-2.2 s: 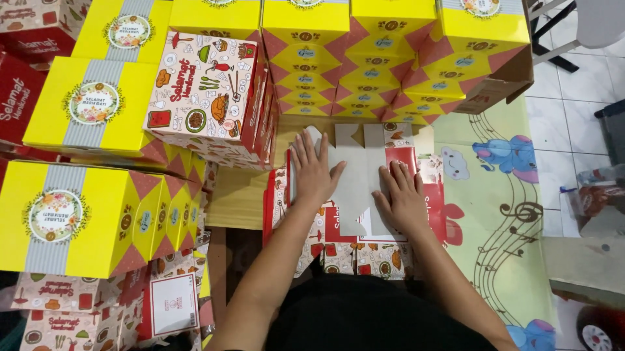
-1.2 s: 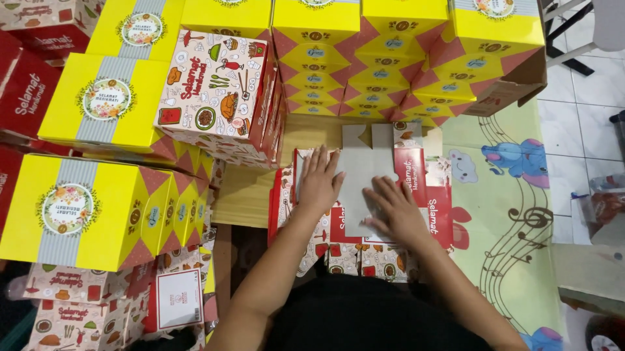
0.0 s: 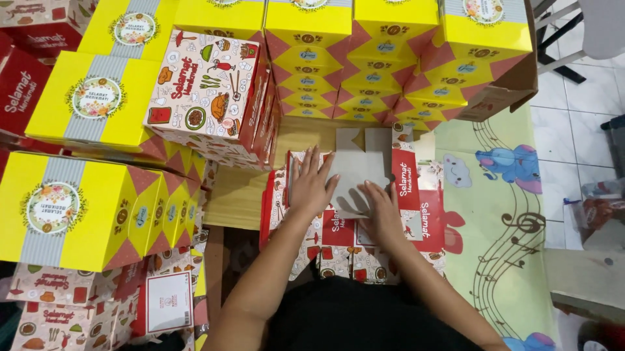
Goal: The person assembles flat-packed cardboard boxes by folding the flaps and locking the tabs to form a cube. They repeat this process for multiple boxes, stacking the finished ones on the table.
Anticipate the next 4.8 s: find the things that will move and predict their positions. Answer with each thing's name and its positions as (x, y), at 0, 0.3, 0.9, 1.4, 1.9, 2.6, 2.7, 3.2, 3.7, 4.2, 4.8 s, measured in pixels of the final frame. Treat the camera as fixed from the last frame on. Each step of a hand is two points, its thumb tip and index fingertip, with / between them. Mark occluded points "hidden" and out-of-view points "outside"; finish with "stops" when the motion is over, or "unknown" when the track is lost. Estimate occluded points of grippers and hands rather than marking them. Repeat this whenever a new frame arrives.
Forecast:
red and white food-print cardboard box: (357, 180) (358, 178) (355, 176) (356, 176) (357, 175) (357, 176) (357, 177) (358, 175) (360, 176) (369, 189) (362, 189)
left hand: (340, 175)/(334, 154) (339, 174)/(334, 154) (338, 166)/(333, 153) (342, 144)/(340, 142) (352, 163)/(353, 150) (355, 166)/(361, 156) (356, 168)/(363, 155) (358, 166)/(362, 152) (358, 165)/(358, 156) (311, 188)/(305, 171) (278, 199)/(280, 175)
right hand: (358, 217)/(361, 186) (355, 207)/(366, 180) (345, 203)/(363, 168) (345, 203)/(365, 168) (344, 203)/(364, 167) (345, 201)/(356, 171) (350, 198)/(354, 172) (350, 198)/(357, 171) (360, 206)/(359, 184) (435, 220)/(430, 197) (438, 218)/(431, 206)

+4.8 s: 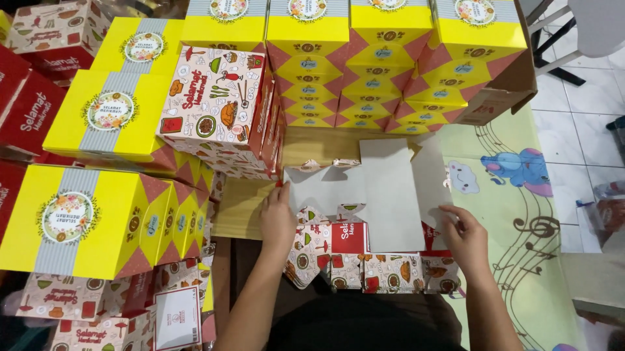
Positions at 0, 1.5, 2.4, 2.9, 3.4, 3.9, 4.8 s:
red and white food-print cardboard box: (369, 195) (346, 187) (342, 184) (344, 182) (343, 181) (341, 180) (336, 184)
left hand: (285, 209)/(287, 184) (355, 256)/(354, 241) (370, 204)/(370, 179) (387, 210)/(384, 184) (386, 213)/(382, 182) (387, 213)/(373, 178) (373, 210)/(371, 175)
right hand: (449, 222)/(441, 210) (402, 238)/(398, 224) (392, 214)/(401, 186) (389, 197)/(392, 167) (390, 169)/(403, 143) (394, 177)/(390, 173) (389, 160)/(393, 141)

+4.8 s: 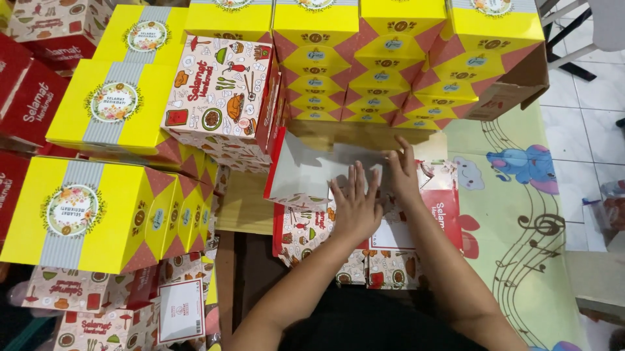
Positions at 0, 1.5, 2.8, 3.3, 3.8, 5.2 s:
red and white food-print cardboard box: (342, 177) (346, 178) (348, 170) (350, 170) (357, 161) (353, 164)
left hand: (379, 204)/(377, 169) (378, 212)/(389, 186) (360, 212)/(378, 201) (330, 203)/(335, 204) (365, 200)/(366, 201) (365, 200)/(363, 198)
right hand: (396, 153)/(400, 134) (407, 236)/(427, 204) (385, 207)/(388, 207) (384, 206)/(386, 206) (377, 207)/(383, 209) (379, 207)/(381, 210)

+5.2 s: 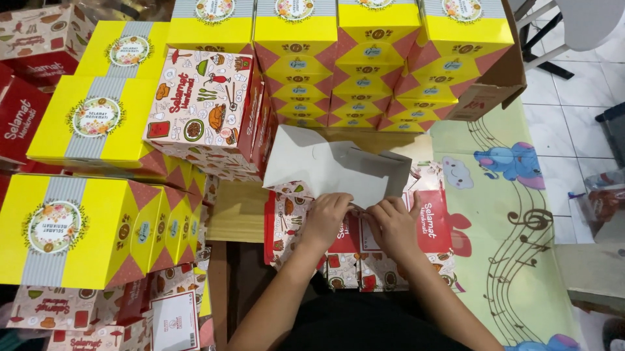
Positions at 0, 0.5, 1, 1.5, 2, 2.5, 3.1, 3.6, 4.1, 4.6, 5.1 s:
red and white food-print cardboard box: (340, 171) (340, 170) (346, 168) (371, 172) (371, 191) (363, 165) (370, 171) (370, 173) (371, 171) (370, 168) (366, 167)
left hand: (353, 206)/(351, 203) (355, 206)/(348, 209) (359, 208)/(361, 206) (356, 223)/(385, 201) (342, 215)/(353, 212) (360, 231)/(371, 207) (332, 210)/(333, 208) (331, 207)/(335, 204) (338, 212)/(337, 209) (332, 215)/(338, 210) (330, 217)/(339, 203)
right hand: (367, 213)/(370, 215) (365, 214)/(368, 216) (367, 214)/(369, 214) (387, 210)/(391, 209) (399, 213)/(400, 195) (389, 220)/(374, 202) (376, 211)/(385, 188) (369, 213)/(364, 212) (360, 203)/(357, 201) (359, 209)/(345, 202) (357, 211)/(347, 202)

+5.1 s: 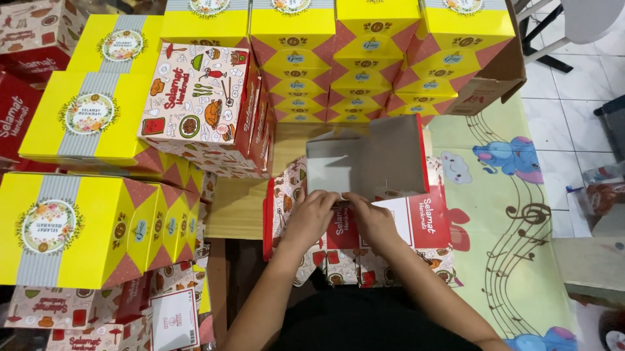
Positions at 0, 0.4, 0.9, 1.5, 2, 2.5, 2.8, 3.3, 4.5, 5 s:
red and white food-print cardboard box: (365, 162) (364, 165) (363, 164) (364, 164) (366, 162) (365, 161) (361, 159) (361, 160) (363, 180) (349, 179)
left hand: (329, 213)/(338, 198) (318, 208)/(321, 207) (330, 206)/(329, 203) (333, 207)/(333, 207) (332, 204)/(334, 205) (338, 205)/(333, 200) (334, 200)/(330, 197) (335, 202)/(338, 203) (318, 207)/(339, 197) (333, 215)/(335, 213)
right hand: (356, 206)/(346, 197) (354, 206)/(348, 202) (353, 207)/(346, 199) (353, 205)/(349, 203) (358, 204)/(352, 199) (356, 203)/(351, 204) (355, 201)/(350, 200) (353, 202)/(346, 201) (398, 190)/(390, 172) (392, 188)/(386, 182)

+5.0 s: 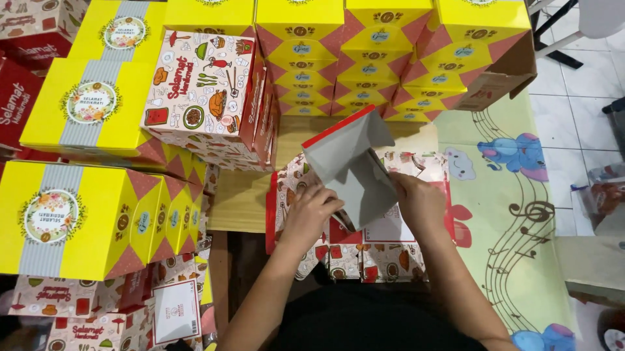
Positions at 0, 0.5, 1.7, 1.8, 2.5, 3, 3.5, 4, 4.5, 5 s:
red and white food-print cardboard box: (353, 174) (329, 158) (332, 150) (331, 149) (330, 145) (329, 145) (329, 143) (350, 154) (350, 148) (359, 168)
left hand: (336, 209)/(339, 208) (346, 199)/(345, 191) (325, 203)/(332, 195) (327, 198)/(337, 190) (320, 202)/(333, 188) (324, 189)/(328, 188) (324, 187)/(322, 187) (333, 189)/(337, 188) (337, 192)/(346, 181) (347, 203)/(340, 205)
right hand: (397, 184)/(391, 178) (363, 215)/(356, 206) (355, 197)/(354, 199) (356, 197)/(356, 198) (355, 194)/(351, 181) (361, 193)/(356, 195) (357, 192)/(357, 192) (353, 192)/(352, 189) (351, 189)/(345, 186) (389, 172)/(396, 160)

